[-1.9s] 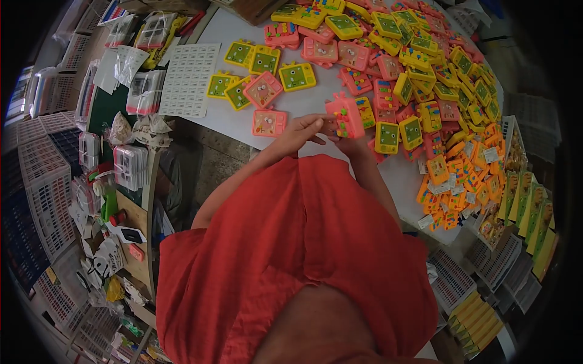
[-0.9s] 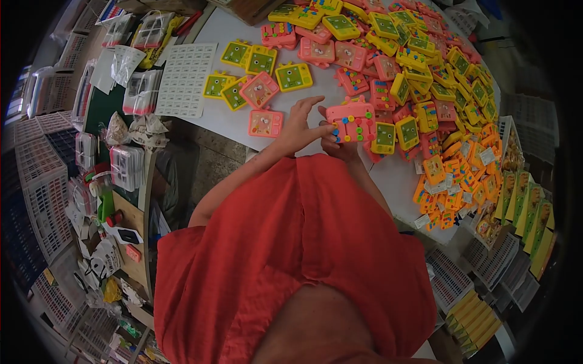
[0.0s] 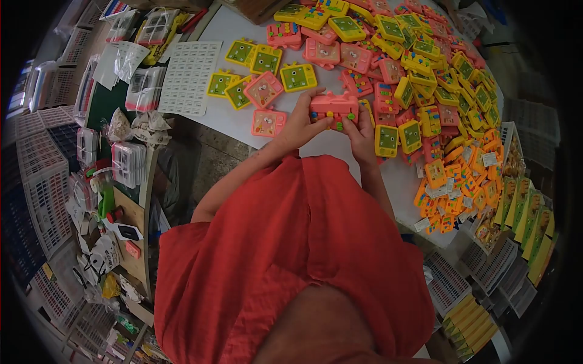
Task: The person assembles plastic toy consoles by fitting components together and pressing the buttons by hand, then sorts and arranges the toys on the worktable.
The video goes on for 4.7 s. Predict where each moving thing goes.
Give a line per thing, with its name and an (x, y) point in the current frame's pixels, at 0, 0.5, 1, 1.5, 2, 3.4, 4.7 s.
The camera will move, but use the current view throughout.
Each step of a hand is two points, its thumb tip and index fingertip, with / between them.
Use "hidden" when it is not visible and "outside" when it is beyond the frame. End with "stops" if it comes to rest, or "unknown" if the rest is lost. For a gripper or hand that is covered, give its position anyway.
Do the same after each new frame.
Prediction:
pink toy console: (334, 109) (334, 111) (323, 106) (331, 119) (333, 121) (324, 122) (308, 102)
yellow toy console: (367, 110) (367, 110) (367, 110) (367, 110) (367, 110) (367, 110) (332, 127)
left hand: (330, 119)/(323, 91) (327, 116)/(320, 92) (322, 104)/(317, 91) (333, 131)/(310, 88) (333, 128)/(319, 98) (326, 132)/(319, 102) (327, 141)/(322, 95)
right hand: (346, 117)/(348, 101) (343, 115)/(343, 109) (338, 122)/(346, 103) (352, 112)/(350, 97) (343, 110)/(349, 98) (330, 125)/(340, 106) (345, 114)/(324, 111)

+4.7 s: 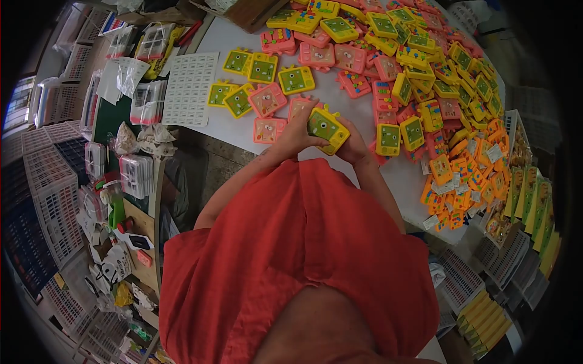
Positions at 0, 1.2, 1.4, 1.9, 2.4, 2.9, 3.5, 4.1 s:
pink toy console: (302, 109) (302, 109) (302, 109) (302, 109) (302, 109) (302, 109) (302, 109) (288, 100)
yellow toy console: (328, 130) (319, 135) (321, 136) (322, 136) (323, 138) (317, 130) (308, 117) (253, 65)
left hand: (325, 144)/(318, 98) (317, 122)/(312, 116) (316, 124)/(315, 121) (318, 124)/(316, 118) (318, 125)/(315, 119) (318, 122)/(307, 110) (311, 131)/(295, 96) (288, 96)/(292, 74)
right hand: (341, 116)/(321, 115) (325, 129)/(328, 125) (327, 129)/(329, 125) (328, 128)/(331, 126) (329, 131)/(333, 129) (324, 133)/(330, 114) (321, 121)/(324, 105) (291, 92)/(299, 75)

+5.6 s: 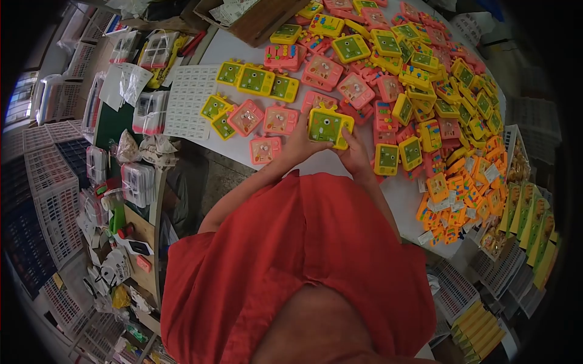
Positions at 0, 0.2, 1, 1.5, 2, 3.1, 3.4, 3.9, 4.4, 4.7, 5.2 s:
yellow toy console: (331, 128) (327, 134) (325, 145) (325, 149) (320, 145) (271, 106) (276, 110) stops
pink toy console: (320, 102) (320, 102) (320, 102) (320, 102) (320, 102) (315, 115) (319, 141) (316, 146) (318, 147) (316, 151) (314, 152)
left hand: (331, 144)/(314, 107) (330, 147)/(306, 105) (319, 135)/(318, 126) (319, 140)/(320, 127) (315, 140)/(307, 117) (294, 142)/(283, 116) (321, 167)/(305, 120) (316, 150)/(304, 126) (317, 157)/(295, 122) (309, 142)/(306, 127) (314, 143)/(307, 132)
right hand: (348, 126)/(341, 117) (343, 131)/(335, 121) (328, 144)/(334, 135) (329, 146)/(332, 137) (324, 156)/(332, 125) (314, 128)/(321, 96) (333, 132)/(310, 130) (332, 134)/(317, 132) (329, 137)/(323, 136) (322, 145)/(325, 141) (318, 150)/(323, 144)

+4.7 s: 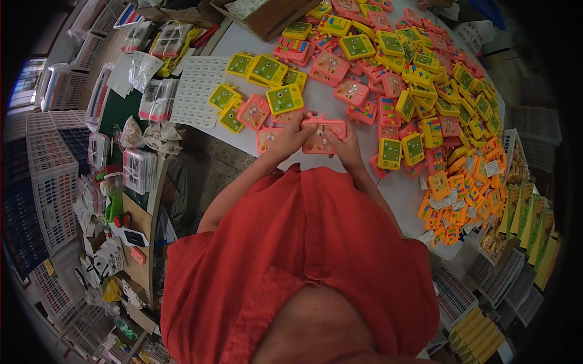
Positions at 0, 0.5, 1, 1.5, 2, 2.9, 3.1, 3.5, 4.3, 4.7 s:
pink toy console: (323, 136) (321, 138) (324, 133) (247, 85) (225, 90) stops
pink toy console: (329, 68) (329, 68) (329, 68) (328, 65) (324, 66) (325, 67) (327, 68) (327, 80) (335, 136) (346, 153)
cardboard box of paper labels: (263, 13) (263, 13) (263, 13) (263, 13) (263, 13) (175, 44) (166, 60) (151, 65) stops
left hand: (317, 126)/(314, 113) (322, 128)/(315, 118) (326, 143)/(315, 111) (248, 87)/(232, 76) (231, 60)/(214, 63) (153, 96)/(151, 92) (144, 109)/(146, 107) (148, 94)/(152, 95) (338, 144)/(318, 108) (339, 160)/(324, 121)
right hand: (330, 129)/(332, 127) (325, 135)/(331, 130) (325, 139)/(336, 116) (323, 87)/(331, 66) (327, 76)/(330, 57) (328, 78)/(329, 58) (329, 80)/(331, 58) (326, 98)/(334, 68) (352, 132)/(343, 124) (362, 145)/(352, 140)

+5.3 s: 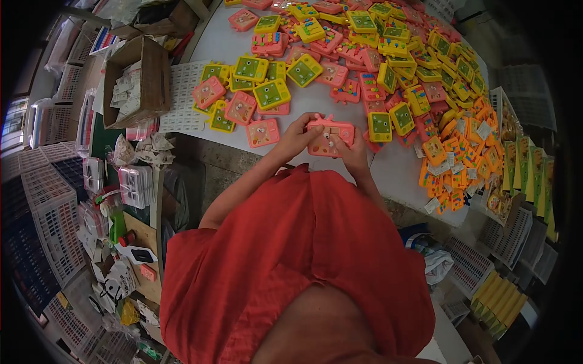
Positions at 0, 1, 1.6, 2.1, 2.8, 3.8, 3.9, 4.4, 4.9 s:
pink toy console: (330, 138) (355, 147) (306, 99) (208, 71) (199, 64) stops
yellow toy console: (304, 70) (304, 70) (304, 70) (303, 72) (316, 84) (325, 95) (325, 94) (327, 92) (254, 67)
left hand: (322, 126)/(319, 114) (349, 138)/(338, 124) (302, 106)/(287, 79) (231, 74)/(217, 60) (322, 97)/(295, 71) (322, 91)/(318, 86) (324, 90)/(318, 83) (327, 99)/(314, 78) (260, 74)/(234, 60)
right hand: (335, 135)/(340, 129) (359, 153)/(364, 127) (318, 105)/(323, 85) (313, 72)/(320, 58) (328, 78)/(327, 73) (330, 95)/(335, 85) (329, 96)/(334, 85) (333, 102)/(338, 78) (333, 81)/(336, 78)

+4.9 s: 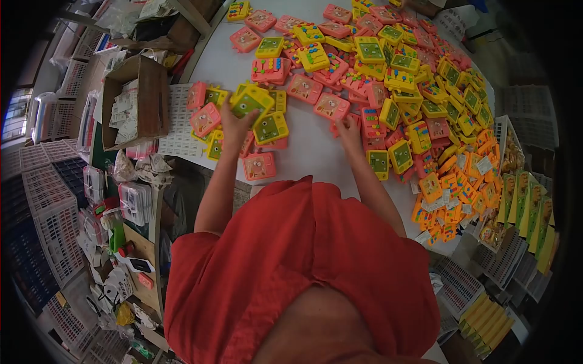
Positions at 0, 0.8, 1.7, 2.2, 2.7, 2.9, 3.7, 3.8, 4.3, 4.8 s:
yellow toy console: (251, 105) (234, 73) stops
pink toy console: (332, 107) (330, 136) (331, 145) (330, 148) (332, 146) (337, 149) (328, 139) stops
left hand: (257, 111)/(232, 93) (331, 148)/(314, 110) (325, 153)/(325, 137) (324, 153)/(321, 141) (330, 149)/(326, 142) (331, 153)/(330, 145) (330, 155)/(315, 113) (331, 153)/(315, 112) (326, 141)/(316, 118) (322, 155)/(313, 116)
right hand: (333, 119)/(337, 113) (344, 139)/(342, 132) (332, 153)/(338, 141) (332, 155)/(338, 143) (332, 153)/(340, 140) (328, 154)/(336, 140) (338, 145)/(336, 134) (340, 144)/(335, 134) (344, 142)/(335, 128) (326, 150)/(339, 126)

